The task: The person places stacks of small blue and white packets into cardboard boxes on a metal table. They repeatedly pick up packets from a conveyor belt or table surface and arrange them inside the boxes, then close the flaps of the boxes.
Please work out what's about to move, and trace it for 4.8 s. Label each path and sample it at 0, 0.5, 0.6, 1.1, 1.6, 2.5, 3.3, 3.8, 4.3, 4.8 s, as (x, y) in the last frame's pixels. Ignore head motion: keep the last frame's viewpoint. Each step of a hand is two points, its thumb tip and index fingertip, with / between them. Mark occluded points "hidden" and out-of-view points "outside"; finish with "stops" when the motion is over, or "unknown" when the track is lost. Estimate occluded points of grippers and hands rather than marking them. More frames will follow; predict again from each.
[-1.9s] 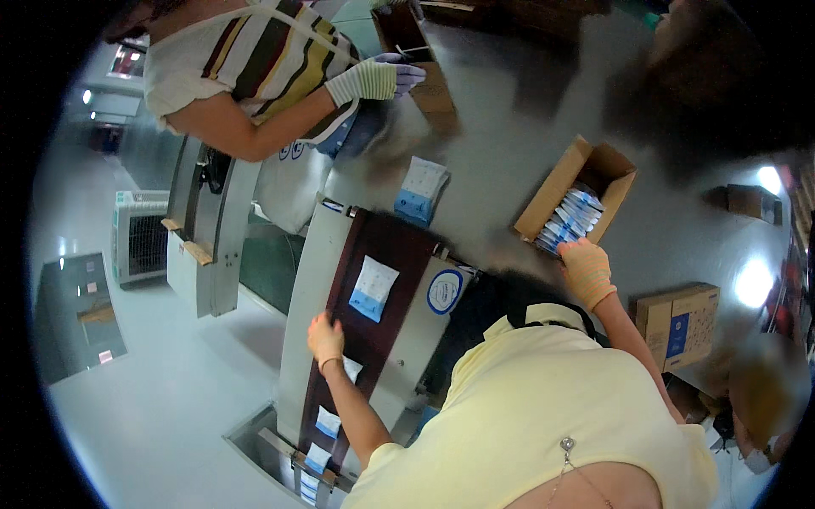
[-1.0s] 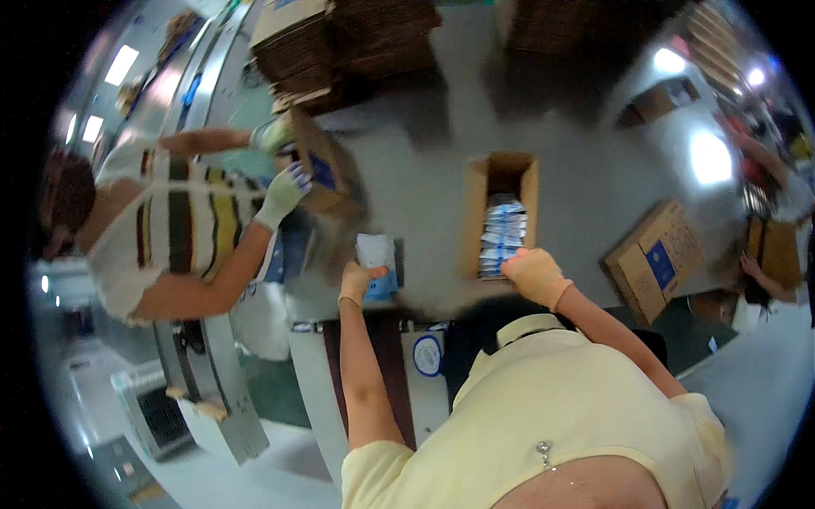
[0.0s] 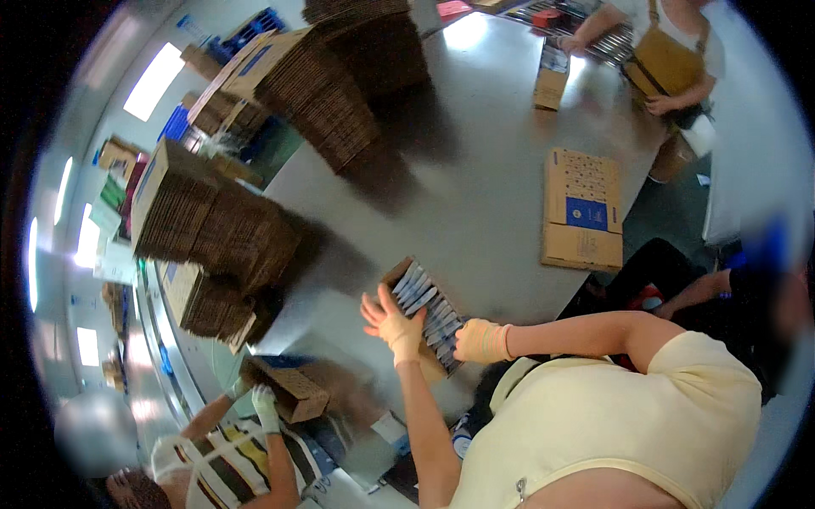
brown cardboard box with blue label: (422, 318) (439, 252) (465, 184) (609, 92) stops
stack of blue and white packets: (414, 290) (444, 226) (479, 162) hidden hidden hidden hidden hidden hidden hidden
brown cardboard box with blue label: (583, 207) (583, 207) (583, 207) (573, 209) (570, 207) (401, 327) (439, 317) (430, 313) (429, 319) (430, 327)
left hand: (420, 309)/(385, 288) (408, 344)/(402, 333) (417, 356)/(414, 345) (456, 375)/(451, 365) (456, 362)/(450, 351) (356, 351)/(337, 348) (436, 327)/(417, 315) (414, 347)/(429, 331) (422, 341)/(413, 344) (416, 351)/(412, 351)
right hand: (474, 355)/(472, 352) (463, 303)/(470, 300) (472, 234)/(482, 232) (588, 252)/(609, 258) (584, 254)/(605, 256) (468, 346)/(473, 340) (479, 335)/(461, 334) (500, 343)/(484, 334) (483, 362)/(483, 359) (486, 356)/(490, 354)

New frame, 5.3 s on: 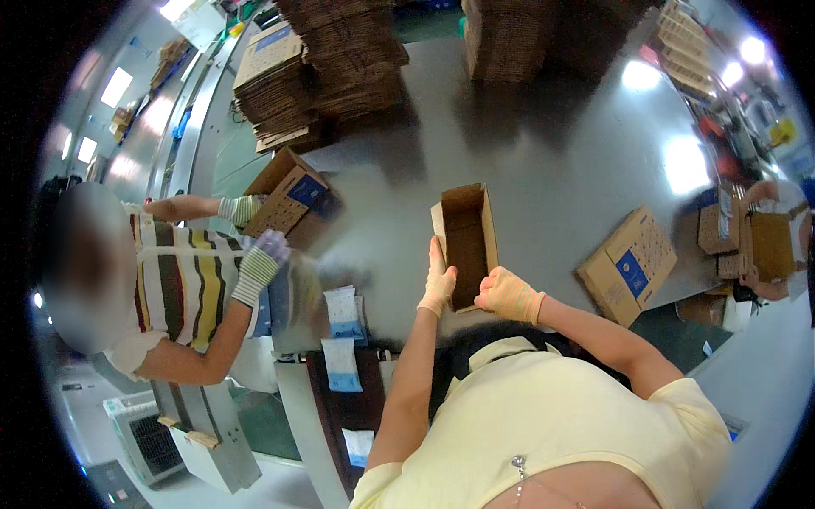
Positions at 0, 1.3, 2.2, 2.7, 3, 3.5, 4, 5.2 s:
left hand: (452, 270)/(433, 237) (428, 339)/(425, 340) (432, 338)/(428, 339) (384, 351)/(382, 313) outside outside unknown

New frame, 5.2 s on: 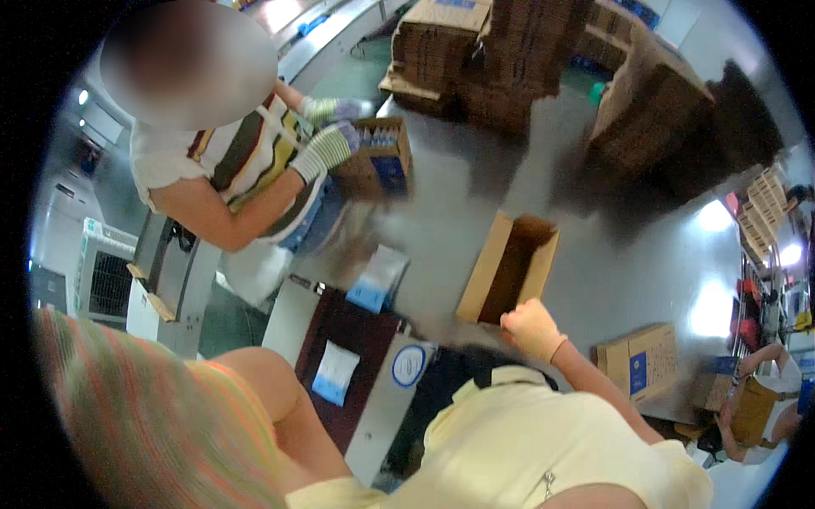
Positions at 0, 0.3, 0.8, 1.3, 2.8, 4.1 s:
brown cardboard box with blue label: (509, 268) (510, 277) (510, 282) (509, 282) (486, 277) (500, 286)
stack of blue and white packets: (381, 276) (381, 276) (381, 276) (417, 268) (542, 306) (495, 313)
right hand: (508, 336)/(515, 330) (504, 341)/(511, 336) (500, 349)/(506, 341) (496, 344)/(502, 343) (482, 341)/(484, 341) (491, 347)/(490, 344)

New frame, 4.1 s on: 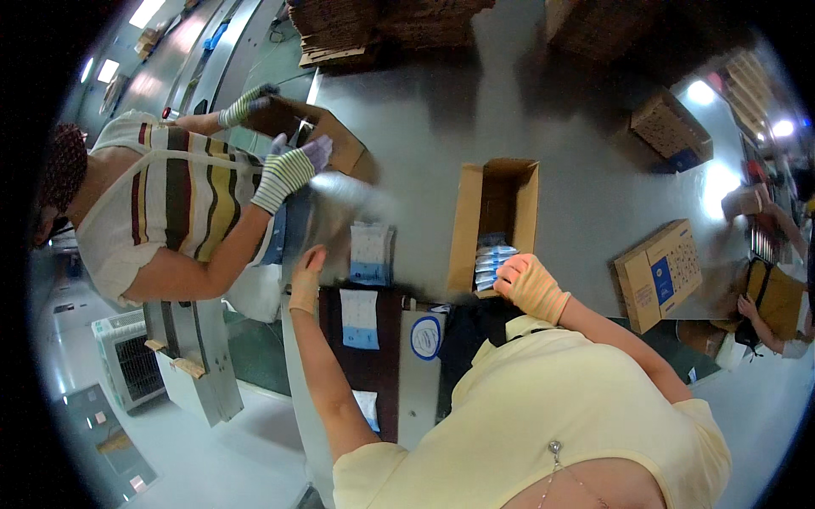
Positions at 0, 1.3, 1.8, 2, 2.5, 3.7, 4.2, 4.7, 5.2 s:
brown cardboard box with blue label: (495, 225) (551, 218) (544, 213) (508, 228) (466, 242) (546, 221) (573, 227) (629, 215) (797, 252)
stack of blue and white packets: (493, 267) (509, 263) (498, 264) (495, 265) (486, 265) (502, 261) (516, 258) (545, 235) hidden
stack of blue and white packets: (371, 252) (489, 216) (510, 232) (506, 236) (496, 227) (496, 227) (496, 227) (534, 202) hidden
stack of blue and white packets: hidden (372, 251) (372, 251) (372, 251) (372, 251) (409, 174) (508, 185) (566, 177) (751, 190)
left hand: (322, 250)/(322, 247) (472, 243)/(470, 198) (510, 230)/(500, 223) (506, 231)/(503, 219) (348, 404)/(339, 397) (421, 195)/(401, 168) (487, 210)/(479, 159) (487, 203)/(495, 184) (441, 265)/(443, 253)
right hand: (504, 292)/(502, 289) (492, 290)/(491, 286) (496, 280)/(493, 275) (498, 285)/(493, 282) (502, 285)/(498, 281) (495, 287)/(492, 283) (498, 283)/(495, 279) (512, 253)/(516, 250) (674, 271)/(683, 282)

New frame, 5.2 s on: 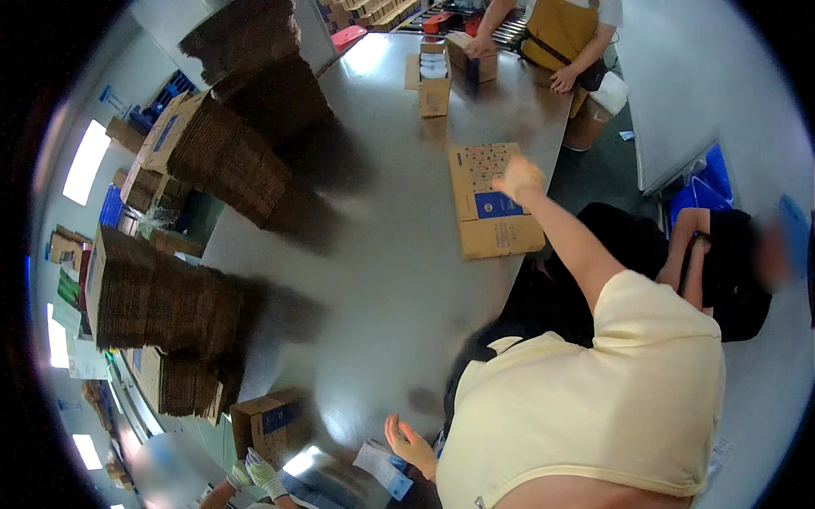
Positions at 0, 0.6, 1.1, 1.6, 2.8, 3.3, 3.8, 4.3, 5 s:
brown cardboard box with blue label: (495, 200) (492, 199) (415, 204) (372, 360) (355, 326) (378, 350) (380, 351) (381, 347) (380, 342)
left hand: (403, 423)/(395, 416) (403, 391)/(392, 382) (400, 392)/(391, 384) (346, 386)/(316, 386) (349, 357)/(352, 354) (374, 355)/(365, 364) (395, 357)/(359, 376) (376, 371)/(359, 369) (439, 412)/(438, 415)
right hand: (496, 182)/(513, 170) (510, 232)/(541, 226) (466, 208)/(457, 195) (436, 344)/(433, 349) (456, 309)/(419, 310) (443, 362)/(444, 361) (447, 356)/(447, 357) (446, 360)/(446, 356) (445, 363)/(439, 355)

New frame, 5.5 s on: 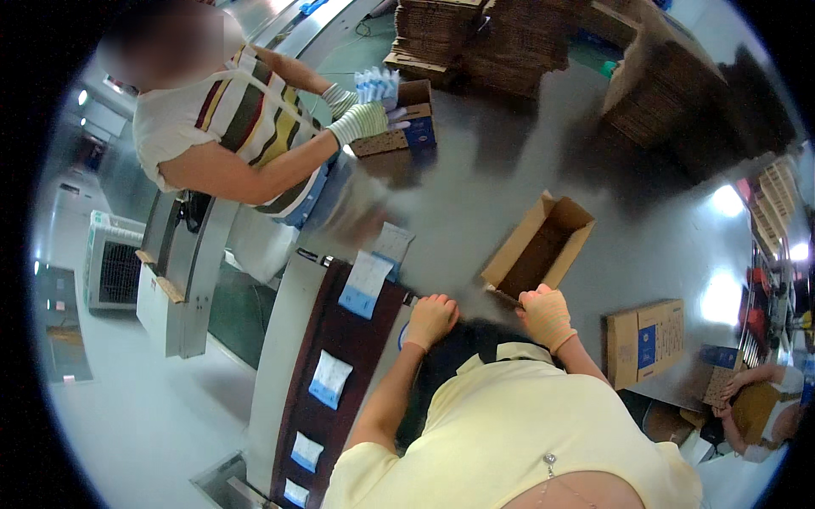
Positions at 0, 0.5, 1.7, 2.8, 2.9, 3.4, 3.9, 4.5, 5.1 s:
blue and white packet: hidden hidden hidden hidden (304, 469) (304, 469) (329, 356) (330, 291) (450, 246)
stack of blue and white packets: hidden hidden hidden (392, 249) (392, 249) (392, 249) (392, 249) (392, 249) (451, 251)
left hand: (455, 311)/(448, 311) (457, 309)/(450, 311) (456, 309)/(451, 309) (455, 311)/(450, 310) (455, 311)/(449, 310) (454, 310)/(449, 309) (356, 337)/(356, 330) (324, 295)/(320, 293) (434, 262)/(433, 231)

